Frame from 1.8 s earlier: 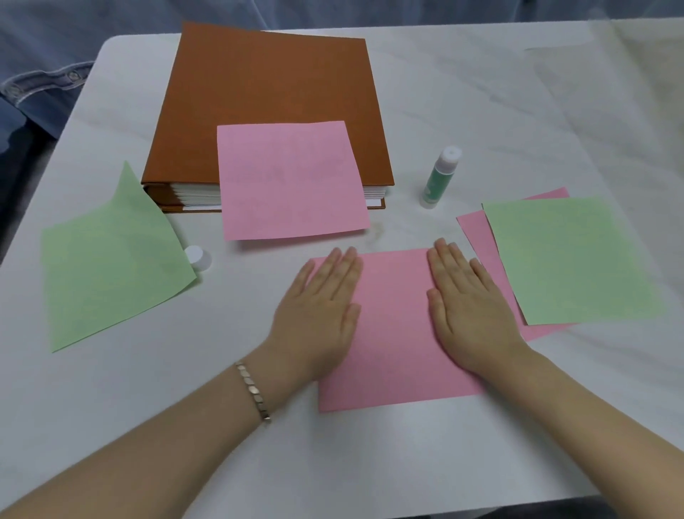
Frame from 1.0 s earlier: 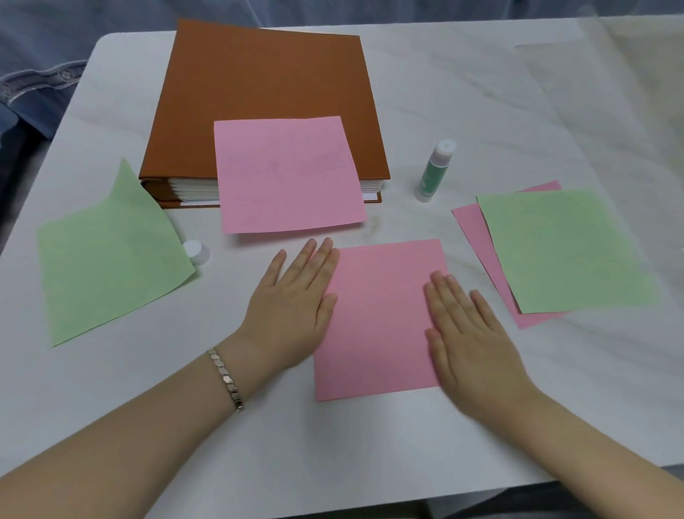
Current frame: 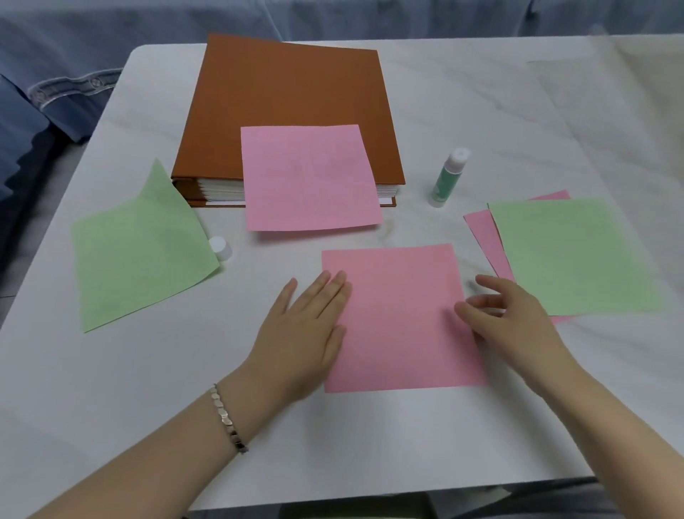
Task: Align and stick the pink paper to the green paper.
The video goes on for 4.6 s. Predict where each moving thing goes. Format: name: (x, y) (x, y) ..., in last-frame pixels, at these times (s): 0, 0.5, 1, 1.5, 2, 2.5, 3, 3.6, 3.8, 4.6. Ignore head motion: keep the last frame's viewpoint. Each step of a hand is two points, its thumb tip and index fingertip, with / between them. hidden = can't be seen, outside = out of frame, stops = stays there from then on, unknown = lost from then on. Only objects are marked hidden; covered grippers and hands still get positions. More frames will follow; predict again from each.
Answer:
pink paper sheet: (398, 316) (386, 323) (371, 320) (381, 307) (376, 306) (376, 306) (376, 306) (376, 306) (376, 306) (379, 298)
left hand: (337, 321)/(338, 291) (412, 264)/(413, 279) (331, 281)/(309, 240) (349, 299)/(335, 281) (344, 309)/(332, 274) (398, 296)/(396, 257) (339, 284)/(331, 236) (338, 284)/(328, 233) (357, 290)/(326, 236) (388, 325)/(375, 298)
right hand: (451, 301)/(467, 270) (413, 305)/(387, 282) (416, 307)/(407, 279) (358, 300)/(353, 273) (388, 284)/(390, 253) (414, 275)/(416, 246) (414, 275)/(413, 237) (377, 331)/(368, 296) (386, 332)/(379, 297) (398, 305)/(401, 286)

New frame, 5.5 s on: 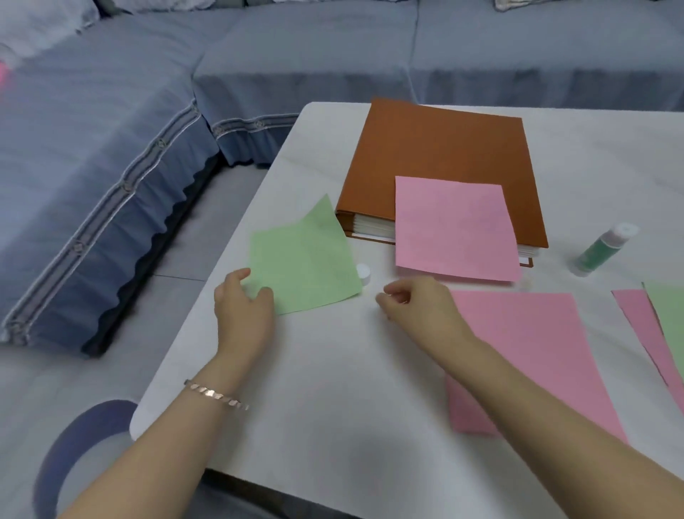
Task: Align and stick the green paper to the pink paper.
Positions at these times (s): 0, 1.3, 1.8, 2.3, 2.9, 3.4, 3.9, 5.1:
green paper sheet: (305, 262) (543, 358) (511, 358) (535, 360) (462, 393) (469, 344) (452, 343) (438, 381)
green paper sheet: (669, 316) (669, 316) outside outside (578, 353) (607, 358) (565, 360) (531, 391)
left hand: (259, 288)/(248, 265) (481, 326)/(492, 349) (463, 317)/(465, 293) (517, 320)/(510, 281) (502, 319)/(512, 298) (460, 360)/(448, 326) (449, 298)/(444, 276) (440, 329)/(439, 310)
right hand: (379, 295)/(386, 310) (683, 375)/outside (681, 366)/outside outside (625, 350)/(602, 349) (651, 363)/(627, 361) (602, 364)/(588, 365) (570, 386)/(559, 390)

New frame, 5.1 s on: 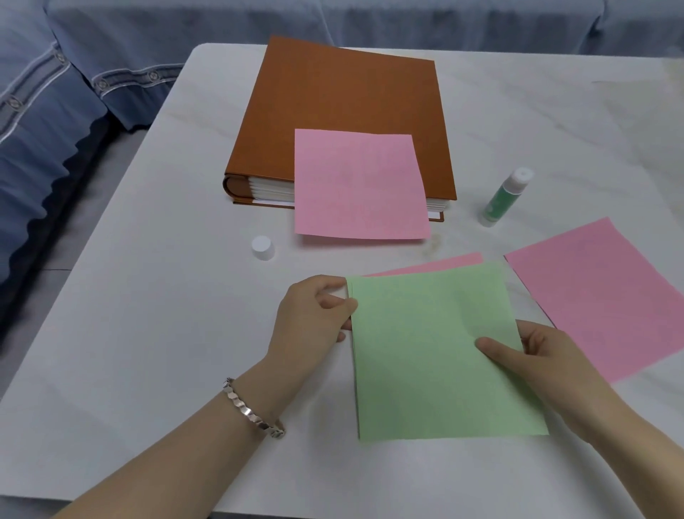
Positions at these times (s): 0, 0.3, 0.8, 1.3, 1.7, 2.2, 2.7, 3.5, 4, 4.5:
green paper sheet: (354, 353) (405, 331) (498, 291) (482, 282) (470, 276) (455, 268) hidden hidden hidden hidden
green paper sheet: (438, 353) (437, 350) (426, 361) (430, 362) (430, 356) (431, 352) (425, 358) (426, 356) stops
left hand: (352, 299)/(350, 279) (354, 299)/(355, 277) (352, 299)/(356, 275) (375, 282)/(381, 263) (370, 279)/(379, 265) (364, 280)/(374, 264) (365, 282)/(375, 267) (361, 280)/(366, 260) (359, 276)/(365, 261) (362, 274)/(367, 261)
right hand: (476, 341)/(466, 346) (474, 338)/(466, 342) (486, 296)/(490, 272) (473, 298)/(473, 284) (478, 281)/(485, 279) (484, 279)/(485, 277) (487, 290)/(485, 281) (487, 291)/(486, 275) (487, 289)/(485, 272) (489, 285)/(483, 268)

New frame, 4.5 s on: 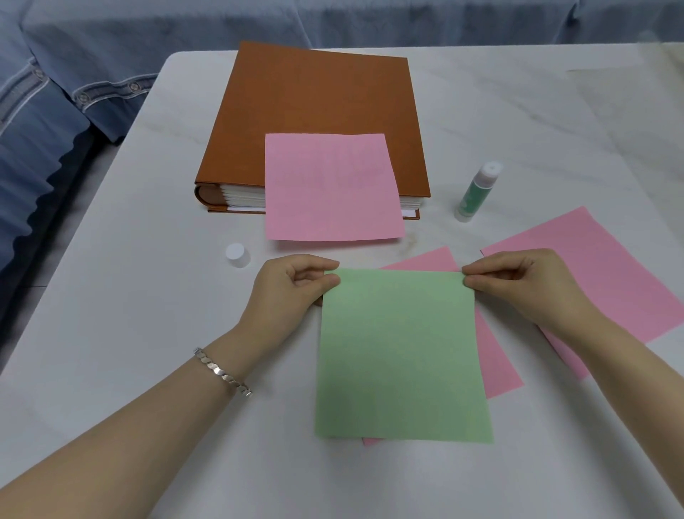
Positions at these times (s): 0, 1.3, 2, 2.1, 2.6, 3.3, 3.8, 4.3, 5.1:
green paper sheet: (402, 353) (415, 337) (406, 334) stops
left hand: (336, 276)/(340, 264) (382, 298)/(368, 287) (379, 309)/(370, 271) (373, 308)/(361, 272) (398, 321)/(398, 282) (344, 309)/(354, 275) (342, 306)/(354, 278) (325, 303)/(350, 275) (380, 312)/(374, 277)
right hand: (464, 281)/(458, 264) (461, 275)/(450, 270) (432, 295)/(435, 263) (444, 294)/(446, 255) (447, 295)/(453, 264) (375, 329)/(368, 303) (387, 361)/(369, 334) (352, 378)/(332, 351) (399, 310)/(391, 280)

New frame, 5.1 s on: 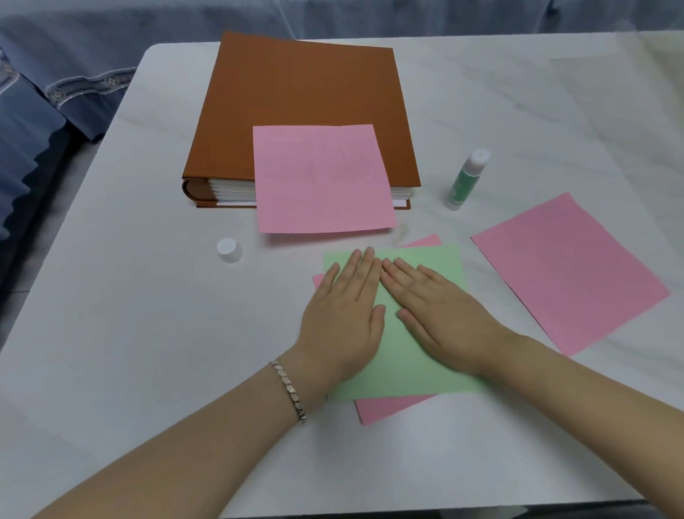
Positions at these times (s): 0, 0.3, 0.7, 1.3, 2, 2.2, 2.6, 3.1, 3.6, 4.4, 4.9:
green paper sheet: hidden hidden hidden hidden hidden hidden hidden hidden (437, 261) (392, 324) (403, 315)
left hand: (376, 302)/(368, 269) (375, 303)/(367, 269) (377, 304)/(370, 268) (380, 302)/(373, 253) (380, 303)/(374, 248) (380, 300)/(382, 252) (374, 303)/(377, 269) (399, 288)/(388, 267) (417, 225)/(439, 230) (354, 301)/(348, 276) (348, 299)/(341, 270)
right hand: (394, 299)/(385, 270) (402, 316)/(387, 289) (433, 387)/(404, 355) (454, 308)/(454, 290) (470, 320)/(475, 301) (498, 320)/(484, 301) (488, 305)/(476, 290) (443, 305)/(432, 296) (499, 254)/(495, 229) (398, 296)/(390, 274) (405, 292)/(405, 262)

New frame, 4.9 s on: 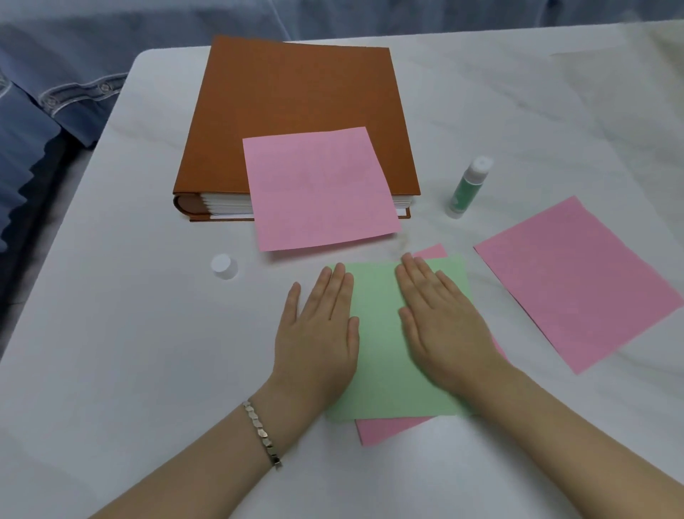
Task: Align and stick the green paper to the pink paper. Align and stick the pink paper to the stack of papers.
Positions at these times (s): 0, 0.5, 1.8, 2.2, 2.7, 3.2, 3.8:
left hand: (347, 312)/(339, 280) (404, 327)/(402, 287) (349, 313)/(333, 273) (357, 315)/(341, 276) (388, 344)/(379, 306) (349, 345)/(343, 313) (519, 292)/(496, 261)
right hand: (404, 302)/(404, 271) (451, 298)/(451, 266) (416, 326)/(416, 297) (465, 327)/(464, 294) (466, 328)/(466, 294) (480, 328)/(480, 298) (609, 255)/(630, 234)

